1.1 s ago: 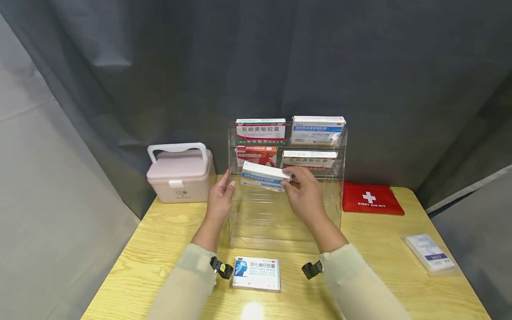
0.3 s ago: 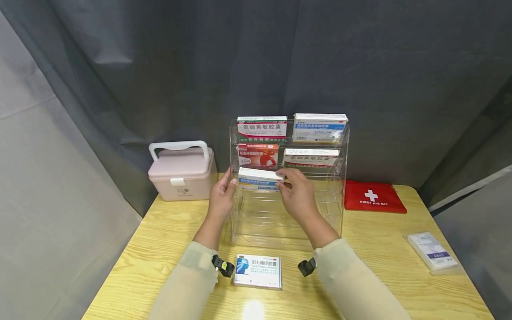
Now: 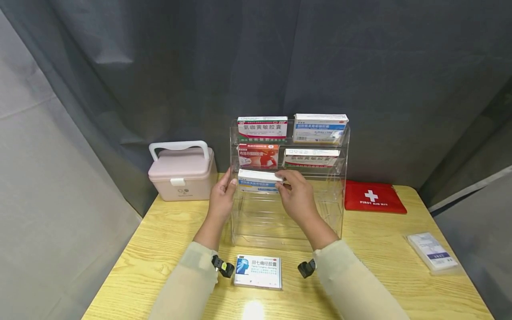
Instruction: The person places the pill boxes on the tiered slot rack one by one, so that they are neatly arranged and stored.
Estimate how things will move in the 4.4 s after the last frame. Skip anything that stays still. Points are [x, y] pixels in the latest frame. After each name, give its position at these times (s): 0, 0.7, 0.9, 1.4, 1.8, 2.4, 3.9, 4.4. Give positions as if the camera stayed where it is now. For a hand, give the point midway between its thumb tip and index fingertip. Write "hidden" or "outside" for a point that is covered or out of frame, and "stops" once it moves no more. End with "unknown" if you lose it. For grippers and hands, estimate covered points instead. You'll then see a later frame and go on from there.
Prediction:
right hand: [283, 180] [282, 178] [283, 177] [287, 175] [290, 209] [288, 268] [279, 268] [280, 269]

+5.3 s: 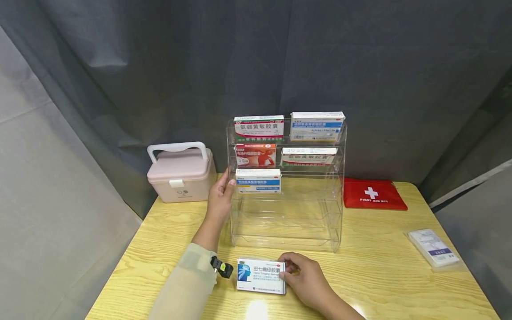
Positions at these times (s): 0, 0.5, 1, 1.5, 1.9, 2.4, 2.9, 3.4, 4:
white pill box with blue head picture: [261, 276] [280, 263] [327, 187] [311, 169] [311, 170] [309, 174] [305, 181] stops
right hand: [285, 266] [307, 256] [357, 190] [341, 168] [340, 169] [339, 171] [333, 178] [331, 181] [332, 182]

